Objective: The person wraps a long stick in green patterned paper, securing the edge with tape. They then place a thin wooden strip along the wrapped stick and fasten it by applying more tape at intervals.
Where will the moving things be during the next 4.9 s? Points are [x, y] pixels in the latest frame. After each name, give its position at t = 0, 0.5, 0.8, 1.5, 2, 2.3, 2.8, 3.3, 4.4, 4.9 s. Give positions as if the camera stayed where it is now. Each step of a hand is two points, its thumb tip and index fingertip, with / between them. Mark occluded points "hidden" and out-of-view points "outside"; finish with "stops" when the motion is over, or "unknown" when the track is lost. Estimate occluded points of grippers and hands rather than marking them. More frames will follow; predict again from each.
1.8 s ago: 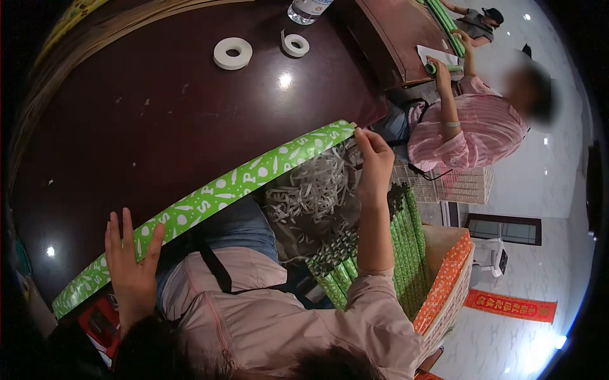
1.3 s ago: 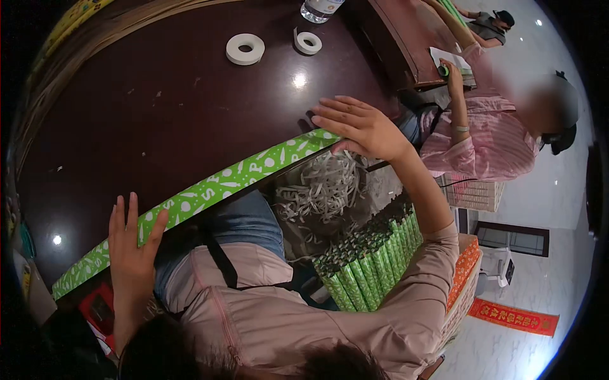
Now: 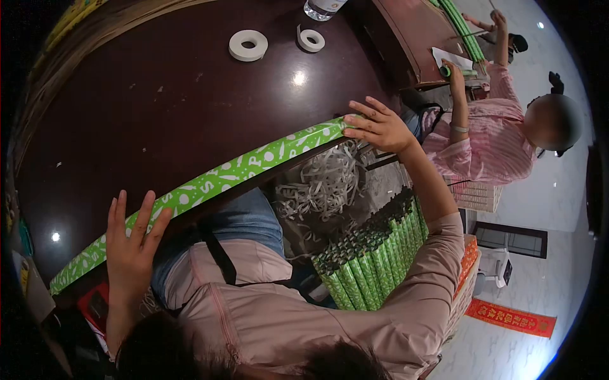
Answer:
long stick wrapped in green patterned paper: [221, 180] [221, 180] [196, 193] [188, 197] [179, 199] [177, 200] [176, 204] [188, 202] [220, 184] [205, 193]
left hand: [141, 229]/[163, 208] [142, 230]/[165, 208] [140, 230]/[165, 208] [142, 230]/[167, 208] [144, 229]/[166, 208] [148, 230]/[165, 210] [153, 240]/[164, 213] [179, 200]/[157, 166] [188, 197]/[152, 163] unknown
right hand: [362, 128]/[340, 130] [391, 131]/[390, 109] [321, 164]/[302, 120] [270, 176]/[233, 177] [243, 192]/[200, 204] [242, 176]/[199, 208] [229, 188]/[178, 225] [205, 247]/[160, 182] [306, 160]/[385, 119] [383, 125]/[412, 122]

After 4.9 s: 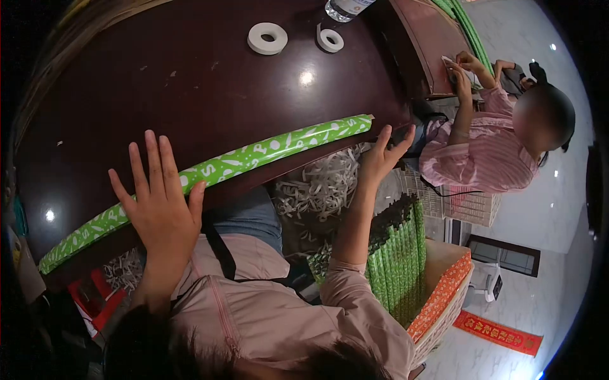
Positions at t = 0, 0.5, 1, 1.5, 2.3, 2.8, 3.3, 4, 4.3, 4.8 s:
long stick wrapped in green patterned paper: [211, 173] [194, 181] [192, 184] [194, 183] [174, 192] [163, 197] [150, 198] [148, 207] [142, 209] [140, 206]
right hand: [387, 126]/[415, 126] [220, 174]/[290, 117] [239, 167]/[287, 119] [234, 174]/[278, 123] [375, 127]/[398, 122] [232, 192]/[204, 161] [235, 174]/[208, 146] [183, 205]/[145, 185] [182, 203]/[143, 186] [165, 207]/[128, 214]

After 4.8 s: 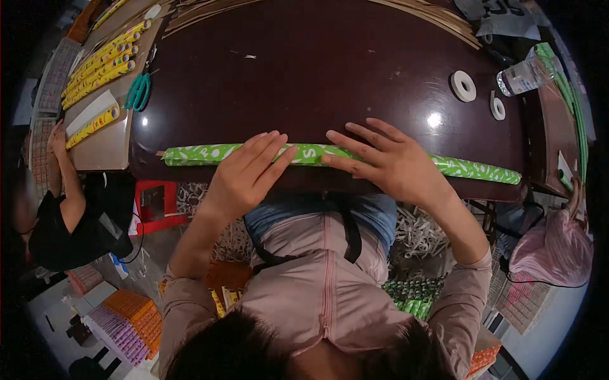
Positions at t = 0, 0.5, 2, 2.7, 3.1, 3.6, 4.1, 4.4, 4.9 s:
left hand: [273, 163]/[290, 147] [275, 163]/[303, 154] [264, 160]/[277, 139] [266, 160]/[279, 138] [301, 149]/[283, 114] [297, 162]/[278, 110] [302, 174]/[280, 110] unknown
right hand: [360, 170]/[327, 155] [371, 190]/[338, 171] [381, 168]/[361, 139] [316, 161]/[318, 137] [321, 168]/[320, 142] [317, 164]/[320, 141] [318, 168]/[322, 145] stops

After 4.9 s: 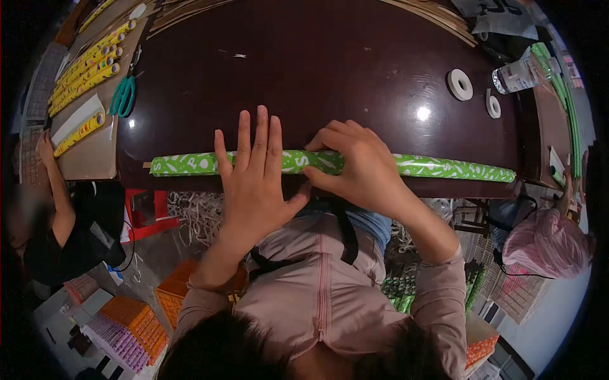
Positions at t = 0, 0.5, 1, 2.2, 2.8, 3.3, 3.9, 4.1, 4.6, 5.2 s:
long stick wrapped in green patterned paper: [329, 162] [327, 162] [306, 162] [301, 161] [303, 163] [315, 163] [337, 163] [331, 163] [343, 163] [393, 163]
left hand: [300, 184]/[274, 116] [300, 182]/[272, 115] [305, 168]/[295, 123] [147, 168]/[120, 148] [134, 166]/[100, 159] [216, 154]/[190, 122] [182, 156]/[164, 128] unknown
right hand: [316, 171]/[317, 151] [316, 171]/[316, 151] [322, 171]/[316, 147] [323, 171]/[317, 150] [325, 170]/[315, 147] [325, 171]/[316, 147] [344, 174]/[319, 150] [328, 177]/[316, 150] [375, 178]/[354, 139] [500, 182]/[511, 157]

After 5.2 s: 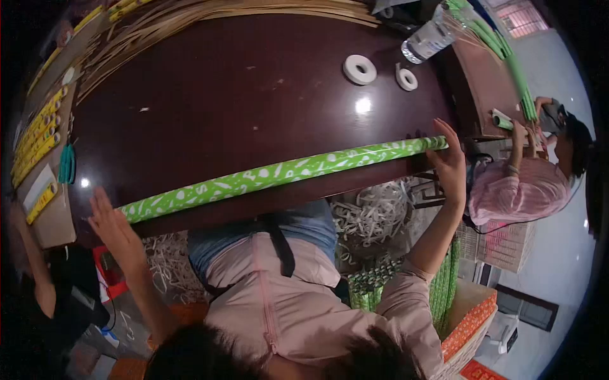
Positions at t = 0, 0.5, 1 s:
long stick wrapped in green patterned paper: [284, 172] [329, 164] [333, 168]
left hand: [115, 209]/[100, 186] [117, 215]/[105, 192] [120, 224]/[112, 209]
right hand: [430, 151]/[435, 122] [382, 181]/[392, 141] [407, 165]/[420, 144]

